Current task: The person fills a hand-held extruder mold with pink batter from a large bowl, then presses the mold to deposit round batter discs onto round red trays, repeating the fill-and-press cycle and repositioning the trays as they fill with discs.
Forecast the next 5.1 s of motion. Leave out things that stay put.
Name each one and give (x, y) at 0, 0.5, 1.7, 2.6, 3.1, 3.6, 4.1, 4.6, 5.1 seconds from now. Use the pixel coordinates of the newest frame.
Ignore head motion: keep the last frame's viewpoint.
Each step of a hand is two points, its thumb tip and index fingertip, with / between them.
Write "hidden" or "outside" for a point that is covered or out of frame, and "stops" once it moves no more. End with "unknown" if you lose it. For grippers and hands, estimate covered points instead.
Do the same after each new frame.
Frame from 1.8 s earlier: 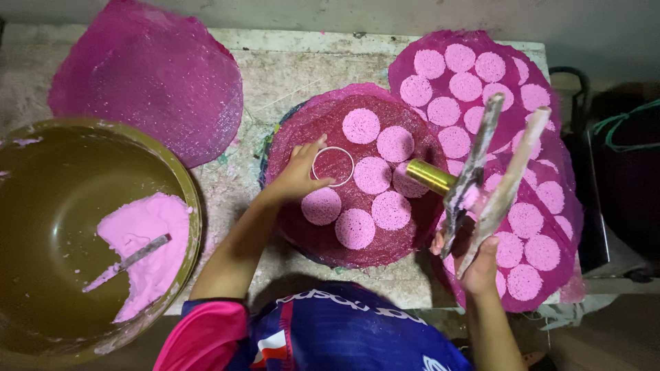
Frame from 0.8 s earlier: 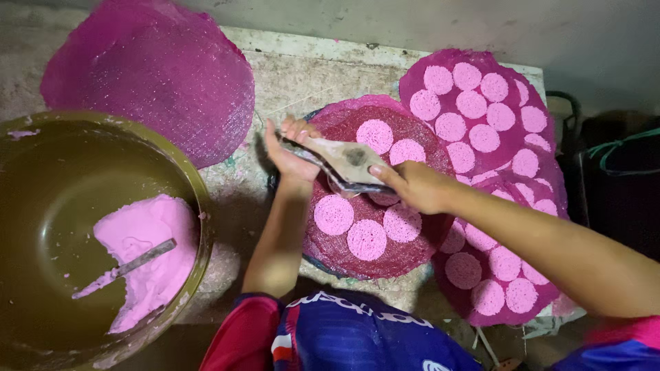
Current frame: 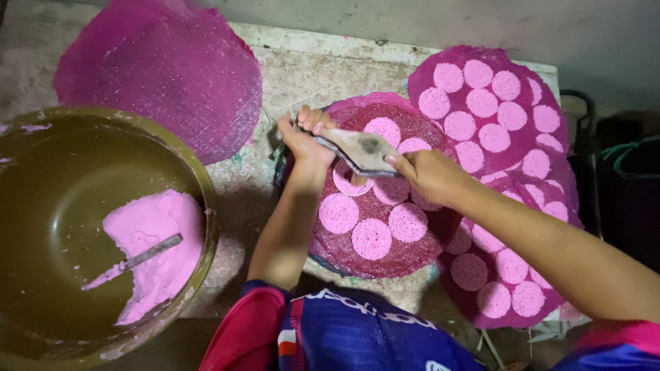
hand-held extruder press with brass nozzle: (361, 153) (366, 136) (478, 199) (498, 216) (499, 215) (499, 221) (504, 223) (497, 219) (473, 224)
white ring mold: (353, 176) (353, 176) (353, 176) (354, 175) (353, 175) (343, 154) (306, 142) (312, 177) (315, 182)
left hand: (280, 100)/(297, 115) (283, 80)/(305, 92) (334, 196)/(338, 169) (343, 205)/(351, 177) (359, 199)/(358, 165) (369, 178)/(328, 130) (328, 169)/(296, 111) (325, 202)/(300, 148) (326, 208)/(310, 167)
right hand: (386, 160)/(401, 179) (395, 148)/(403, 163) (493, 240)/(458, 238) (513, 260)/(470, 248) (512, 261)/(471, 247) (510, 263)/(469, 252) (510, 268)/(471, 258) (506, 265)/(465, 253) (474, 284)/(448, 279)

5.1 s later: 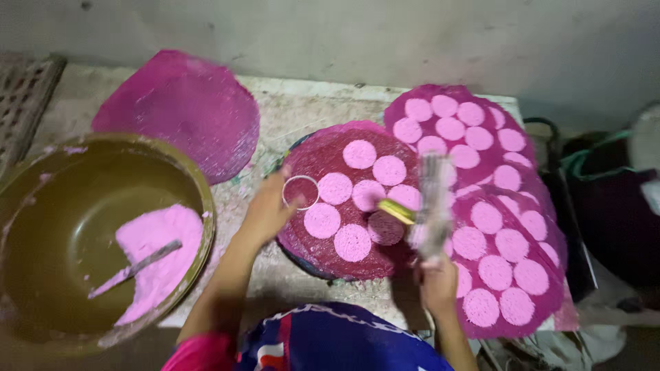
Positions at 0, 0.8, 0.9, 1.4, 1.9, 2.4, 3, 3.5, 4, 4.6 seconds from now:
hand-held extruder press with brass nozzle: (429, 211) outside outside outside outside (18, 257) outside outside outside outside
narrow batter spatula: (136, 268) (136, 268) (136, 268) (133, 264) (129, 259) (84, 244) (110, 230) (103, 231) (113, 241) (150, 306)
left hand: (301, 199)/(287, 164) outside outside outside outside (20, 293)/(24, 277) outside outside outside outside
right hand: (432, 260)/(416, 266) outside outside outside (102, 258)/(119, 256) (60, 265)/(36, 248) (92, 255)/(72, 234) (83, 258)/(59, 240) (97, 273)/(65, 253) (115, 318)/(131, 312)

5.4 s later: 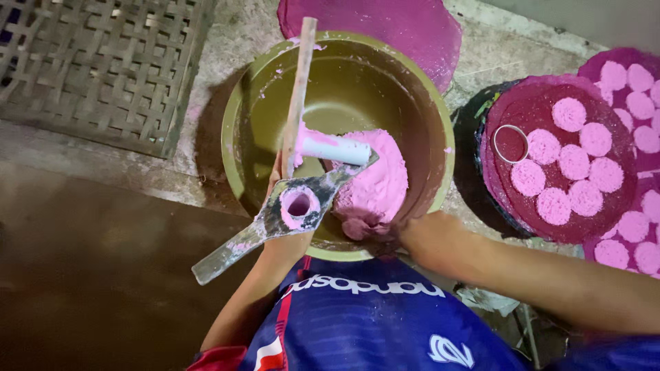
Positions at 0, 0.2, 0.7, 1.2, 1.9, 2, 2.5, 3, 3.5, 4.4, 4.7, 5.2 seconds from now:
hand-held extruder press with brass nozzle: (299, 185) (296, 185) (335, 179) (313, 162) (320, 158) (338, 170) (296, 121) (289, 106) (459, 178) outside outside (599, 119)
narrow batter spatula: (379, 232) (382, 223) (392, 194) (373, 185) (357, 169) (352, 167) (328, 158) (326, 151) (339, 168) (357, 194) stops
left hand: (329, 193)/(281, 151) (329, 193)/(282, 149) (333, 192)/(321, 140) (319, 182)/(315, 142) (335, 190)/(330, 140) (353, 201)/(358, 146) (310, 132)/(284, 93) (301, 118)/(264, 71) (413, 222)/(432, 202) (649, 225)/(647, 198) outside (514, 60)/(542, 66)
right hand: (402, 249)/(407, 242) (375, 234)/(380, 224) (434, 208)/(413, 201) (451, 230)/(436, 210) (428, 211)/(417, 194) (401, 216)/(395, 202) (366, 205)/(354, 169) (374, 193)/(363, 165) (564, 180)/(535, 97) outside outside/(656, 218) (644, 121)/(621, 162)

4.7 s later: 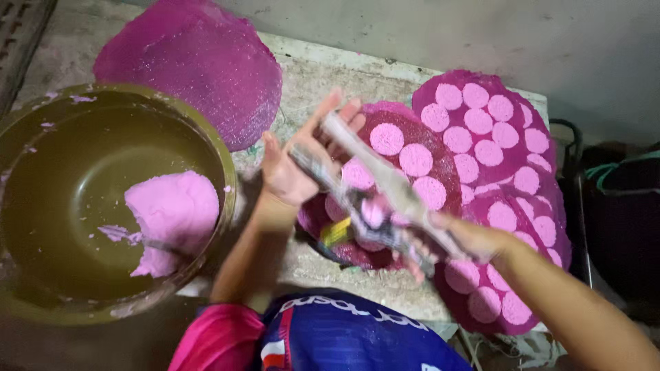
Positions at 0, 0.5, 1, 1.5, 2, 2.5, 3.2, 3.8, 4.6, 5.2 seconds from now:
hand-held extruder press with brass nozzle: (379, 201) (333, 161) (342, 155) (323, 155) (334, 150) (344, 151) (417, 154) (450, 181) (301, 118) (224, 123)
white ring mold: (321, 174) (321, 174) (321, 174) (321, 174) (321, 174) (321, 174) (323, 173) (324, 173) (278, 237) (257, 252)
left hand: (270, 155)/(342, 112) (234, 100)/(254, 103) (251, 96)/(267, 102) (231, 84)/(252, 93) (242, 85)/(265, 92) (269, 102)/(294, 104) (321, 192)/(311, 135) (329, 195)/(319, 133) (283, 259)/(254, 207) (262, 262)/(262, 235)
right hand: (429, 215)/(399, 242) (360, 148)/(372, 187) (359, 149)/(378, 178) (345, 153)/(360, 181) (355, 143)/(370, 173) (368, 151)/(362, 157) (436, 185)/(403, 181) (463, 220)/(433, 208) (307, 160)/(322, 145) (314, 170)/(320, 154)

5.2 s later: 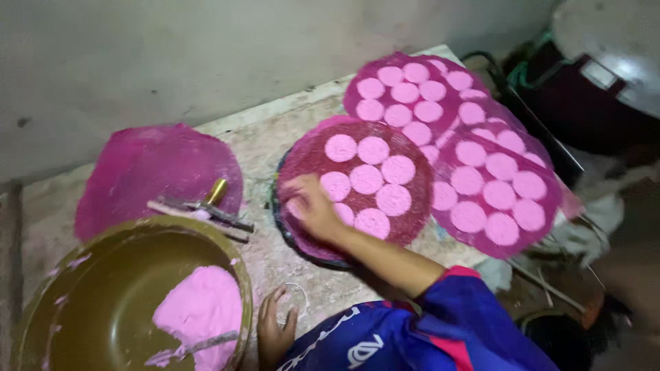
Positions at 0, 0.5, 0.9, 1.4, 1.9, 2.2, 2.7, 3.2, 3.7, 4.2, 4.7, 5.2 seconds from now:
round dark red mesh sheet: (359, 185) (359, 185) (357, 188) (347, 192) (346, 191) (345, 193) (358, 194) (415, 202) (494, 206) (493, 223) (493, 184) (435, 84)
left hand: (296, 304)/(283, 283) (309, 194)/(303, 178) (326, 166)/(313, 151) (319, 181)/(308, 175) (314, 180)/(305, 176) (312, 180)/(305, 175) (325, 173)/(320, 166) (384, 171)/(382, 164) (444, 174)/(444, 168) (447, 190)/(448, 182) (442, 149)/(440, 142) (402, 44)/(401, 32)
right hand: (291, 204)/(288, 190) (417, 190)/(431, 170) (421, 185)/(428, 174) (424, 167)/(433, 145) (422, 154)/(427, 153) (423, 152)/(426, 152) (449, 155)/(450, 156) (514, 180)/(518, 180) (588, 199)/(596, 203) (581, 213)/(586, 218) (583, 152)/(589, 157) (512, 33)/(519, 36)

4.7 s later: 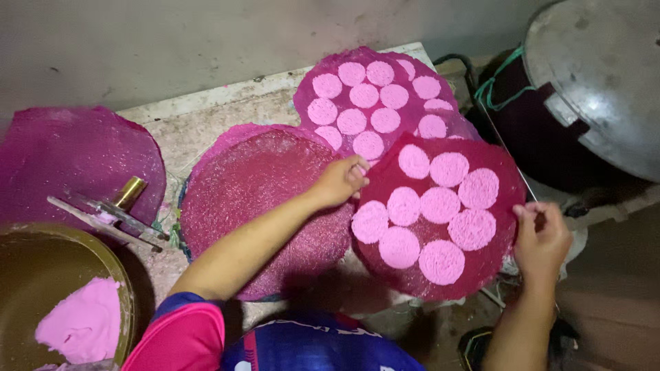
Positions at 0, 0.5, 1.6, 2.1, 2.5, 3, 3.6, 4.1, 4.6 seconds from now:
hand-held extruder press with brass nozzle: (109, 216) (109, 216) (109, 216) (109, 216) (109, 216) (109, 216) (103, 209) (151, 155) (398, 286)
white ring mold: (198, 323) (198, 323) (198, 323) (198, 323) (198, 323) (198, 323) (198, 323) (198, 323) (188, 343)
round dark red mesh sheet: (437, 213) (386, 96) (298, 104) stops
round tray stacked with red mesh sheets: (266, 211) (266, 211) (266, 211) (263, 212) (258, 241) (253, 273) (244, 276) stops
left hand: (367, 181)/(368, 172) (317, 54)/(317, 39) (231, 63)/(232, 53) (180, 197)/(151, 187) (182, 269)/(164, 249) (162, 300)/(145, 279) outside outside outside
right hand: (518, 207)/(524, 213) (452, 56)/(459, 61) (349, 82)/(351, 80) (334, 174)/(333, 172) (319, 211)/(305, 210) (343, 251)/(345, 241) (5, 300)/(18, 269) (34, 262)/(54, 267) outside/(319, 364)

